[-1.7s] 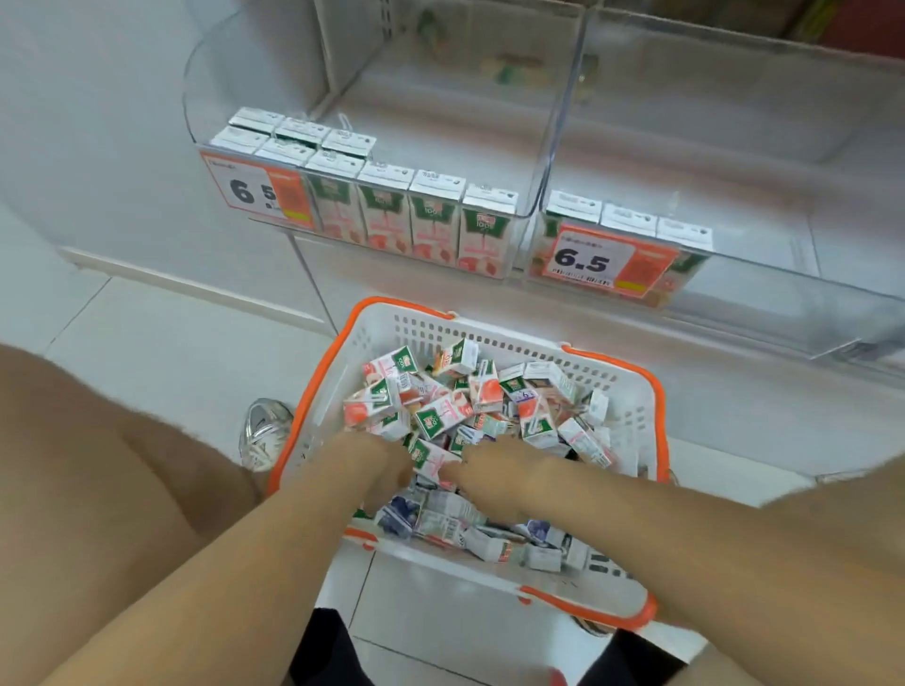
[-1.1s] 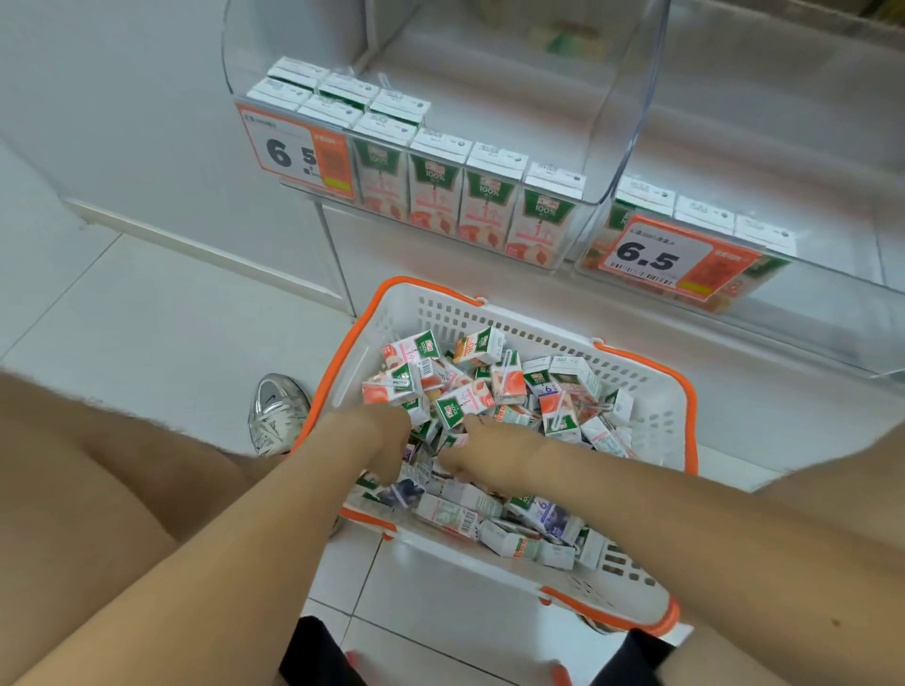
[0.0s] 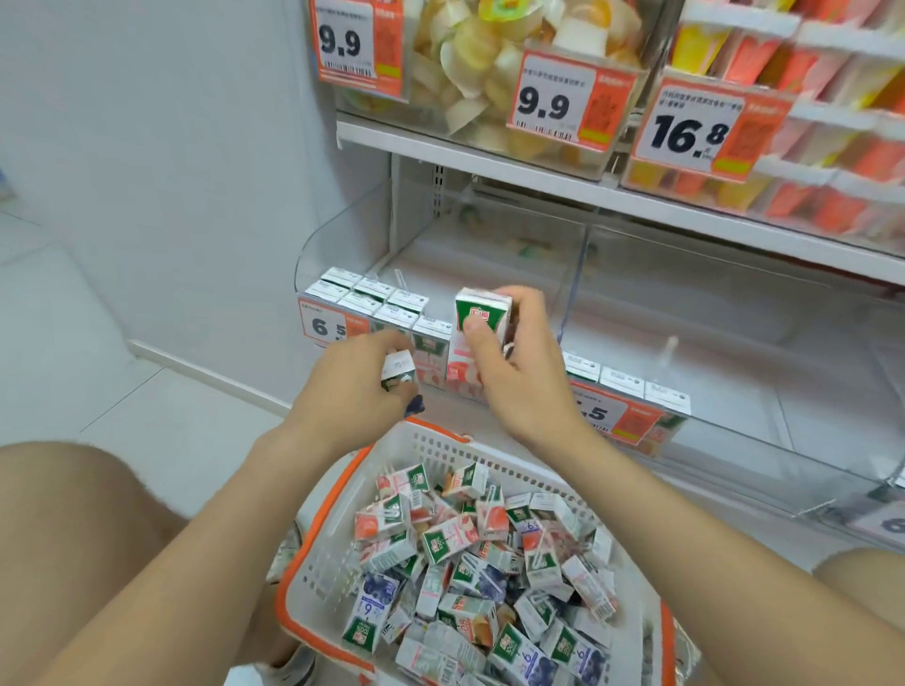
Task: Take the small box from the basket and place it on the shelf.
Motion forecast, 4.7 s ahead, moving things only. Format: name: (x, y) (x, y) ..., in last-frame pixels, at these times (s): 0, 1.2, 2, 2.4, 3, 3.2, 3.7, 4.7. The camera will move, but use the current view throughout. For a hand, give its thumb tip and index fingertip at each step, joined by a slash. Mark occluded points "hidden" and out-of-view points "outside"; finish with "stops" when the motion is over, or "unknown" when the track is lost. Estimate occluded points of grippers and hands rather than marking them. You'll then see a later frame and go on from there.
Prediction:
peach juice carton: (478, 337) (443, 314) stops
purple grape juice carton: (402, 379) (488, 381) (889, 427) outside outside outside outside outside
left hand: (409, 385)/(413, 360) (485, 342)/(448, 355) (877, 337)/(816, 371) outside outside outside outside (550, 614)/(565, 623)
right hand: (477, 314)/(490, 304) (492, 428)/(480, 342) (831, 408)/(846, 384) outside outside outside outside (654, 670)/(659, 681)

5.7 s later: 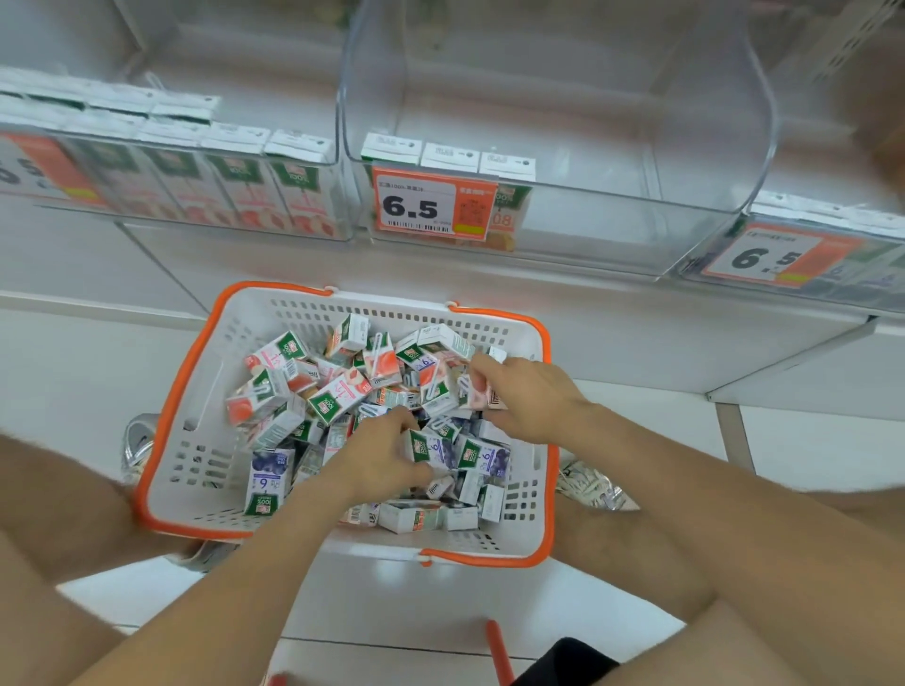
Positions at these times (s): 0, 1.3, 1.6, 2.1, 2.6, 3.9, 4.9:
peach juice carton: (479, 389) (220, 18) (235, 44) (222, 105) hidden hidden hidden
purple grape juice carton: (428, 450) outside outside outside outside outside outside
left hand: (432, 469)/(417, 430) (158, 194)/(126, 95) (201, 222)/(186, 92) (197, 211)/(164, 114) (275, 88)/(236, 52) outside (889, 237)/(898, 206)
right hand: (488, 410)/(484, 384) (183, 13)/outside (241, 65)/(219, 8) (228, 128)/(241, 120) (258, 169)/(196, 71) outside outside

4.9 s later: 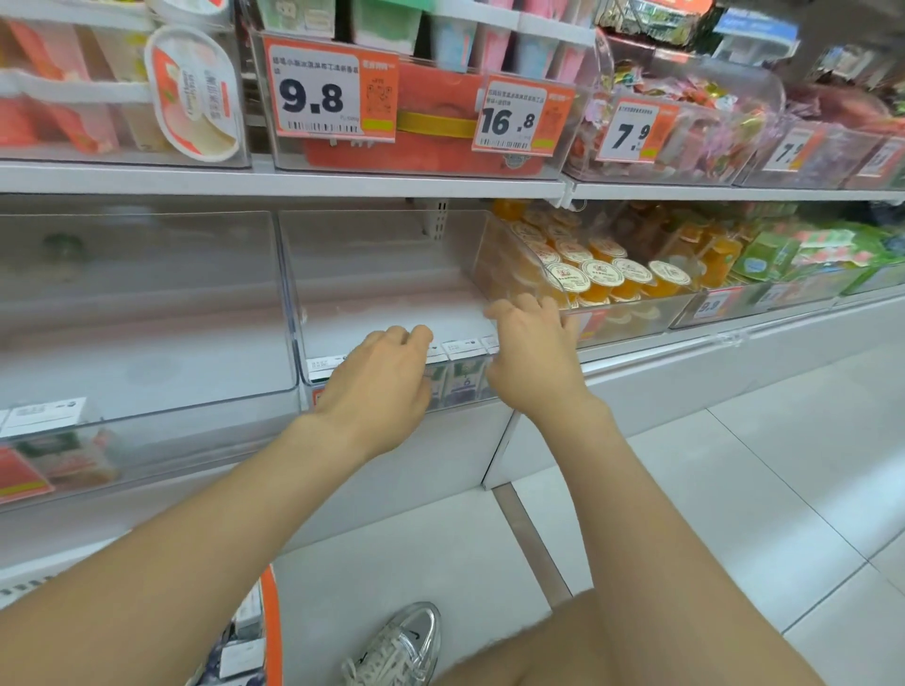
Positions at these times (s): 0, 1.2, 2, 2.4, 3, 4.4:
purple grape juice carton: (493, 356) hidden hidden hidden hidden (530, 357)
orange juice carton: hidden hidden outside outside outside (134, 432)
purple grape juice carton: hidden hidden outside outside outside (154, 373)
left hand: (418, 369)/(420, 344) outside outside outside outside (77, 405)/(131, 397)
right hand: (506, 356)/(492, 321) outside outside outside outside (170, 352)/(154, 302)

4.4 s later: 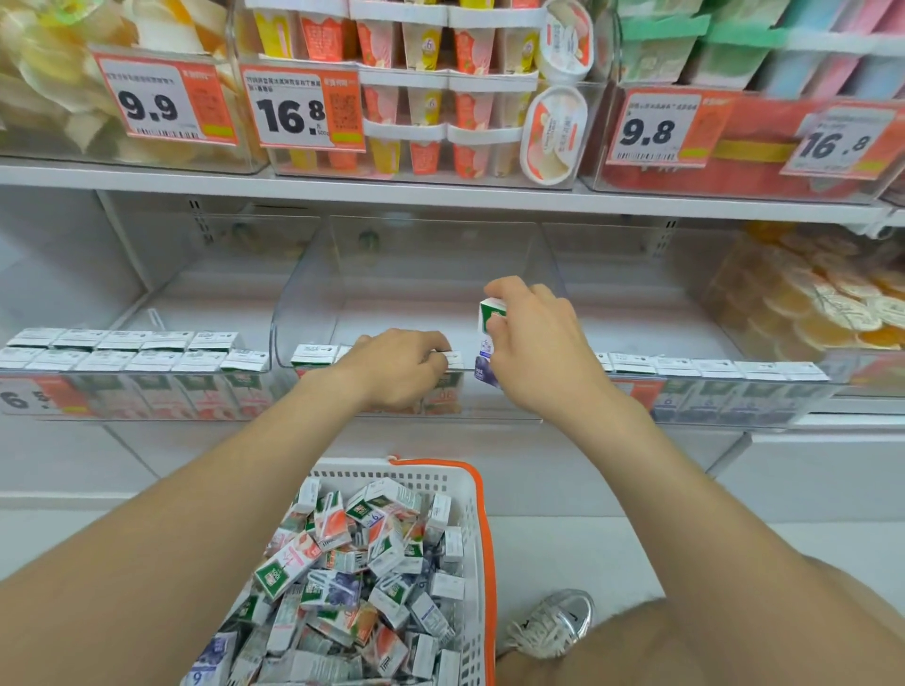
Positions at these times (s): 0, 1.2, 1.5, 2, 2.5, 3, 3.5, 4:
purple grape juice carton: (491, 341) (577, 341) (587, 346) stops
peach juice carton: hidden hidden hidden hidden hidden (388, 531) (375, 529) (293, 453)
purple grape juice carton: hidden hidden hidden hidden hidden (337, 606) (322, 570) (226, 474)
left hand: (437, 354)/(447, 356) (582, 380)/(566, 312) (556, 380)/(566, 321) (385, 545)/(400, 550) (331, 616)/(338, 586) (292, 622)/(317, 573) (335, 577)/(306, 576) (249, 444)/(247, 456)
right hand: (503, 328)/(494, 289) (595, 340)/(574, 324) (613, 333)/(590, 313) (445, 553)/(455, 566) (426, 573)/(397, 561) (427, 561)/(376, 550) (365, 519)/(371, 489) (282, 424)/(287, 387)

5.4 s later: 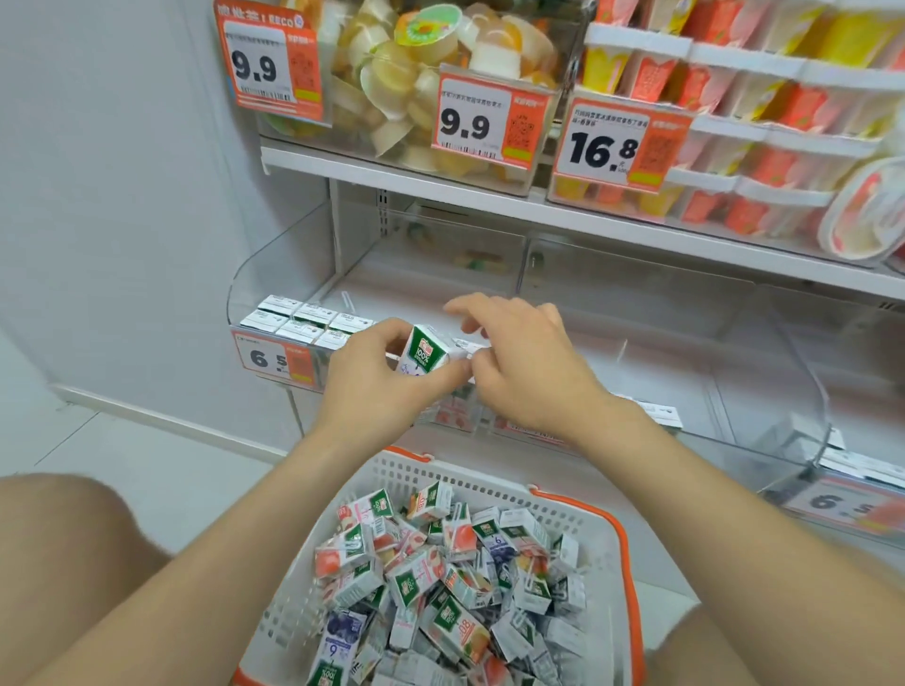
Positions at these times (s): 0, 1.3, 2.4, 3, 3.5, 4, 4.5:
purple grape juice carton: (426, 356) (904, 412) (839, 438) (835, 435) (869, 450) stops
orange juice carton: hidden hidden hidden hidden hidden (557, 588) (528, 572)
left hand: (473, 356)/(436, 370) (878, 487)/(863, 423) (833, 484)/(821, 396) (830, 481)/(820, 393) (716, 485)/(726, 481) (481, 613)/(484, 612) (439, 641)/(482, 599)
right hand: (483, 349)/(449, 314) outside (862, 429)/(818, 441) (859, 411)/(804, 417) (804, 523)/(768, 532) (608, 615)/(609, 628) (565, 621)/(514, 583)

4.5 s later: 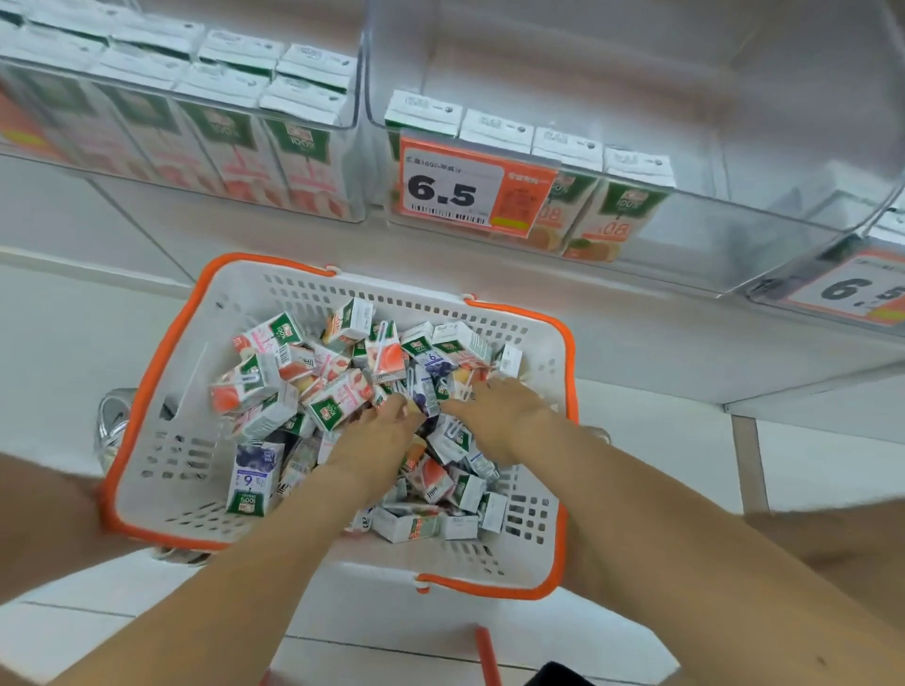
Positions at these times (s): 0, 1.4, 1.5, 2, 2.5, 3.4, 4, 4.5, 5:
orange juice carton: (461, 386) (516, 393) (547, 378) outside (737, 212) (700, 222) stops
orange juice carton: hidden (437, 383) (433, 352) (775, 44) outside (837, 203) (844, 230) (768, 237) (768, 237)
left hand: (366, 458)/(414, 414) (426, 385)/(427, 341) (443, 361)/(449, 316) (705, 81)/outside (696, 14)/outside (686, 206)/(707, 149) (563, 198)/(674, 126) (539, 202)/(589, 131) (459, 360)/(488, 359)
right hand: (498, 428)/(446, 398) (505, 381)/(521, 346) (519, 334)/(549, 325) outside (756, 189)/(710, 167) (792, 173)/(842, 169) (817, 192)/(867, 189) (819, 214)/(795, 194) (560, 483)/(567, 494)

